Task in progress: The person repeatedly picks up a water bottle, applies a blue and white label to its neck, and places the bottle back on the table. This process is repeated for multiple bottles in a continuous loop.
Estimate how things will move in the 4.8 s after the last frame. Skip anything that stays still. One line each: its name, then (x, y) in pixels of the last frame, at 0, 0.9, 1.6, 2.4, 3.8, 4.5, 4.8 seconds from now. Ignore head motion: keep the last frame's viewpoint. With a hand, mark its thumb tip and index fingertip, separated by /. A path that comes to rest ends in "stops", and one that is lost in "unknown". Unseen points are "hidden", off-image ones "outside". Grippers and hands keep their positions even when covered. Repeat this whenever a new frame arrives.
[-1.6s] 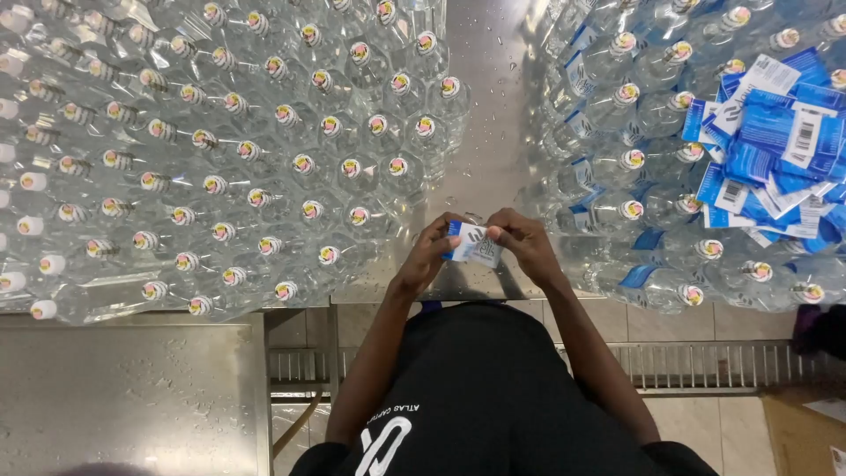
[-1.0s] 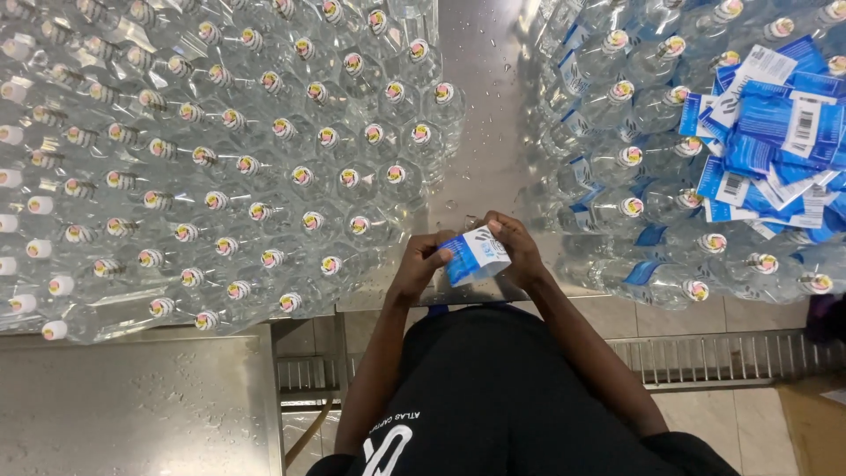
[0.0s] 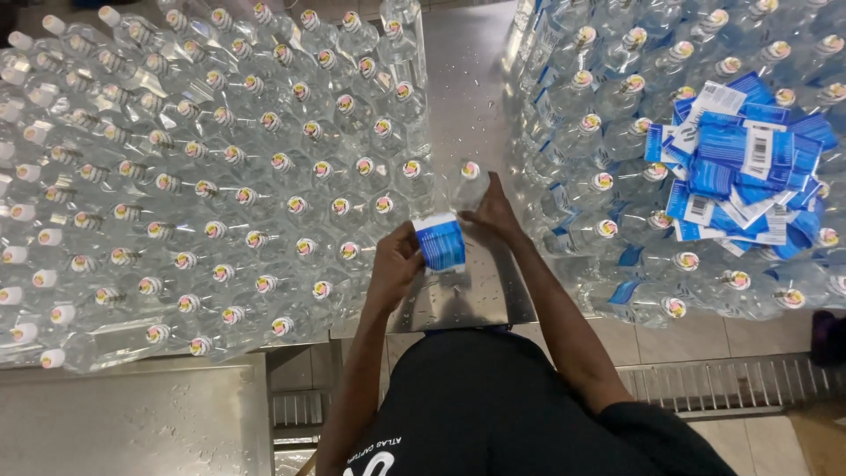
blue and white label sleeve: (440, 242) (473, 258) (474, 257) (474, 257) (583, 284) (595, 282) (595, 282)
clear water bottle: (467, 186) (483, 259) (477, 258) (473, 260) (582, 284) stops
blue and white label sleeve: (745, 149) (745, 149) (745, 149) (745, 149) (745, 149) (756, 144) (767, 138)
left hand: (439, 248)/(431, 238) (491, 264)/(489, 242) (454, 243)/(470, 224) (451, 241)/(458, 234) (566, 270)/(568, 274) (507, 270)/(504, 257) (500, 268)/(497, 256)
right hand: (457, 213)/(477, 173) (513, 249)/(505, 228) (494, 255)/(490, 230) (494, 268)/(490, 233) (601, 289)/(611, 271) (746, 180)/(756, 144) (745, 159)/(746, 152)

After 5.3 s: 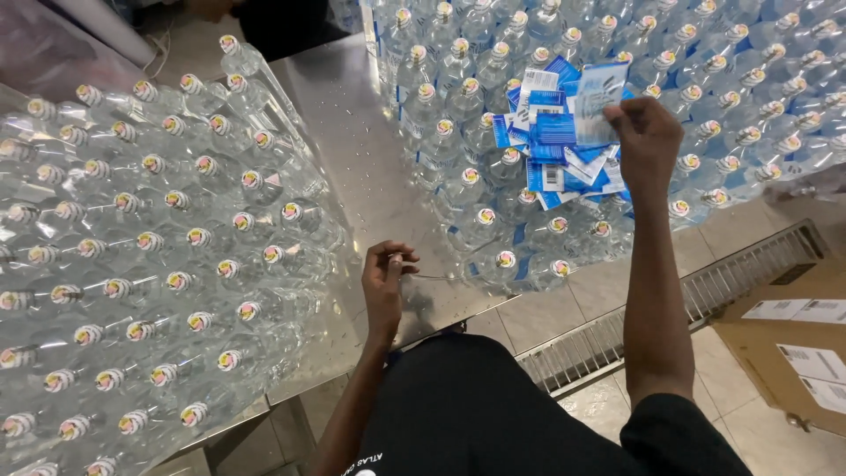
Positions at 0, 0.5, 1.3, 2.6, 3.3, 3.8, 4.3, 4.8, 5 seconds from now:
blue and white label sleeve: (599, 103) (381, 271) (332, 293) (338, 289) (297, 302) (346, 258) (352, 265) stops
clear water bottle: (308, 222) (308, 222) (308, 222) (308, 222) (307, 227) (364, 267) stops
left hand: (396, 254)/(399, 244) (364, 239)/(385, 259) (324, 276)/(343, 265) (307, 284)/(331, 284) (297, 306)/(295, 286) (351, 267)/(342, 240) (370, 271)/(363, 241) (335, 268)/(335, 245) (335, 269)/(337, 244)
right hand: (605, 101)/(615, 106) (386, 256)/(403, 266) (346, 297)/(355, 285) (350, 250)/(356, 274) (309, 256)/(301, 211) (352, 287)/(355, 239) (392, 251)/(381, 236) (367, 271)/(364, 241) (367, 272)/(366, 242)

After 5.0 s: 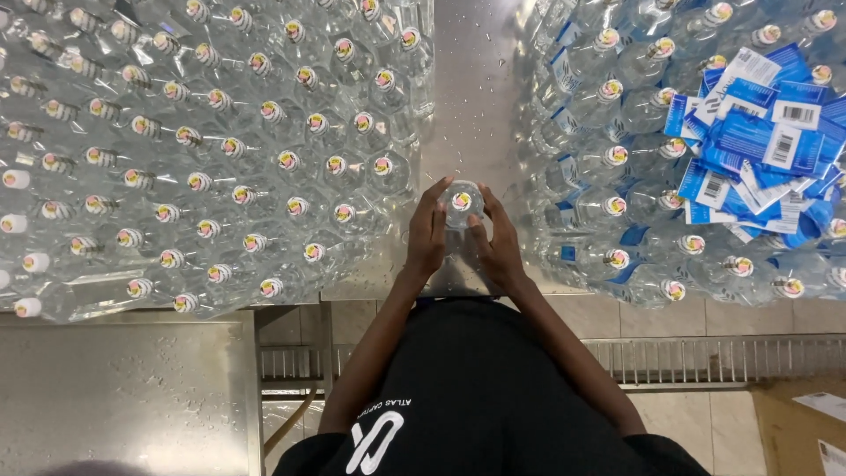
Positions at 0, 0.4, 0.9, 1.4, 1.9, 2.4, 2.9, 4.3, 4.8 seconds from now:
blue and white label sleeve: (461, 210) (461, 211) (463, 211) (462, 211) (459, 212) (458, 212) (460, 211) hidden outside
clear water bottle: (461, 213) (462, 214) (462, 214) (461, 213) (460, 214) (459, 214) (460, 214) hidden outside
left hand: (441, 202)/(451, 178) (434, 200)/(447, 177) (433, 193)/(441, 192) (433, 193)/(440, 192) (436, 193)/(444, 191) (434, 191)/(442, 190) (433, 190)/(442, 190) (424, 242)/(409, 226) (458, 234)/(457, 222)
right hand: (472, 218)/(480, 187) (473, 223)/(484, 190) (481, 228)/(489, 207) (478, 221)/(481, 218) (478, 224)/(480, 218) (482, 221)/(481, 219) (497, 209)/(501, 202) unknown

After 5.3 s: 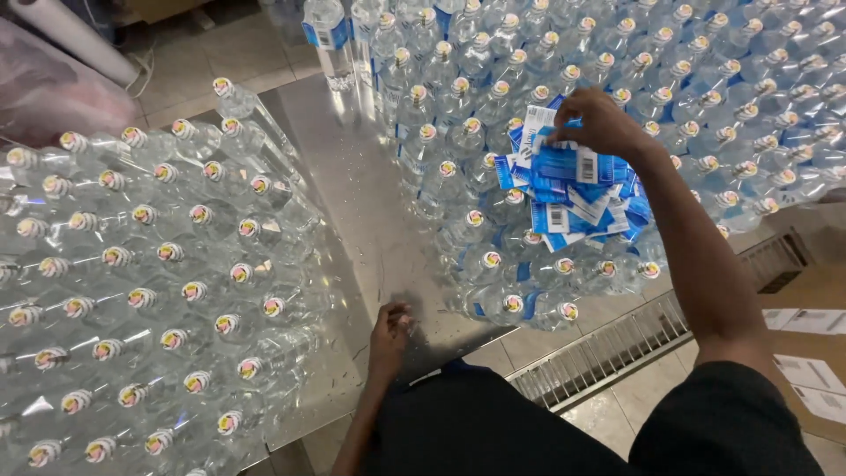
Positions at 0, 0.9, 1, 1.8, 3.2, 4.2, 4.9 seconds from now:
blue and white label sleeve: (560, 136) (398, 325) (379, 349) (363, 348) (356, 331) (338, 361) (316, 392)
left hand: (406, 317)/(405, 305) (360, 291)/(384, 318) (352, 293)/(381, 327) (377, 342)/(365, 323) (344, 341)/(336, 350) (327, 378)/(308, 337) (300, 410)/(299, 366)
right hand: (550, 140)/(560, 133) (385, 318)/(402, 312) (360, 363)/(381, 352) (374, 339)/(375, 330) (373, 321)/(374, 313) (363, 322)/(360, 329) (283, 231)/(274, 180)

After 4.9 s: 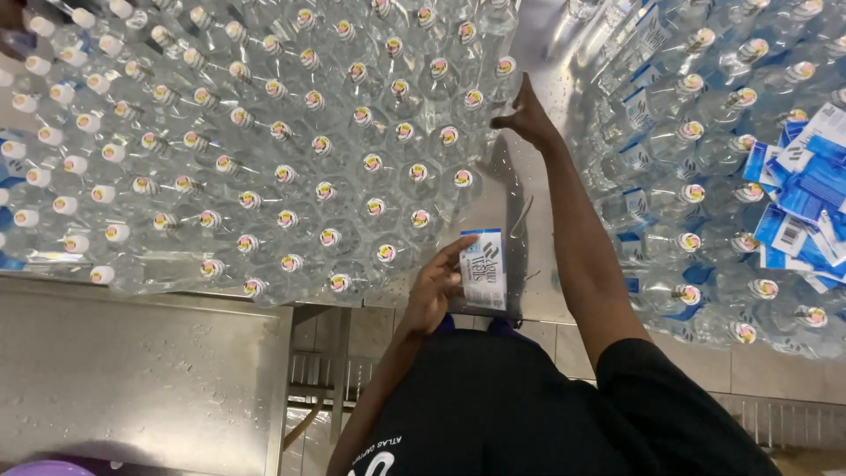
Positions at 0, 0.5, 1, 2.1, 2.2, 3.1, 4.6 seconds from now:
blue and white label sleeve: (482, 268) (514, 258) (571, 274) (577, 224) (577, 223) (574, 226) (562, 230)
clear water bottle: (498, 90) (553, 212) (573, 230) (574, 233) (574, 232) (573, 232) (562, 234)
left hand: (459, 276)/(471, 240) (496, 244)/(512, 225) (561, 245)/(566, 234) (563, 209)/(575, 193) (566, 211)/(577, 193) (563, 216)/(579, 196) (540, 211)/(551, 203)
right hand: (488, 122)/(506, 70) (541, 232)/(564, 200) (594, 249)/(586, 231) (612, 214)/(601, 206) (586, 237)/(597, 215) (585, 233)/(585, 213) (577, 246)/(591, 216)

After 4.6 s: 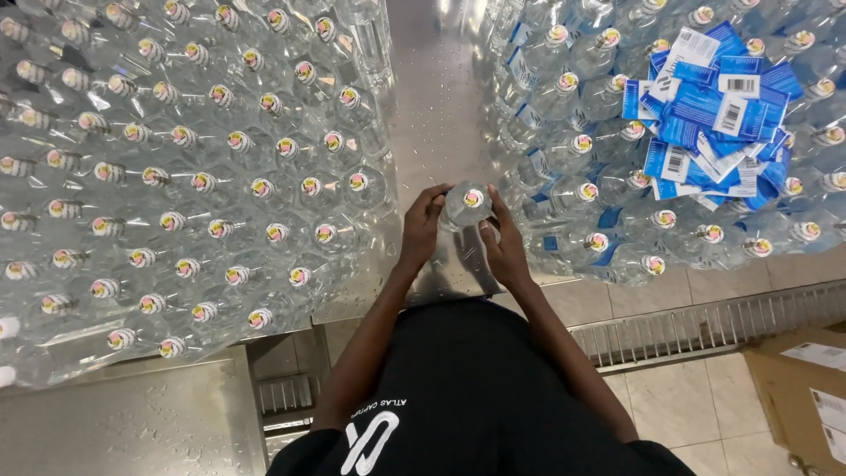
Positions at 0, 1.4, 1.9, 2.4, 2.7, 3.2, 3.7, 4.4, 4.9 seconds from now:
blue and white label sleeve: (467, 208) (478, 206) (474, 206) (469, 150) (462, 141) (465, 9) outside outside outside
clear water bottle: (467, 212) (478, 211) (471, 211) (464, 174) (456, 165) (461, 30) outside outside outside
blue and white label sleeve: (719, 111) (719, 111) (719, 111) (719, 111) (719, 111) (719, 111) (719, 111) (719, 111) (759, 86)
left hand: (440, 194)/(451, 182) (459, 212)/(458, 210) (454, 207)/(457, 202) (442, 140)/(444, 139) (436, 128)/(438, 128) (442, 227)/(432, 211) (421, 249)/(417, 233) (467, 231)/(469, 226) (477, 241)/(483, 239)
right hand: (483, 220)/(491, 187) (481, 212)/(492, 183) (477, 208)/(477, 187) (469, 116)/(480, 111) (462, 108)/(475, 103) outside outside (687, 103)/(707, 52) (751, 63)/(768, 46)

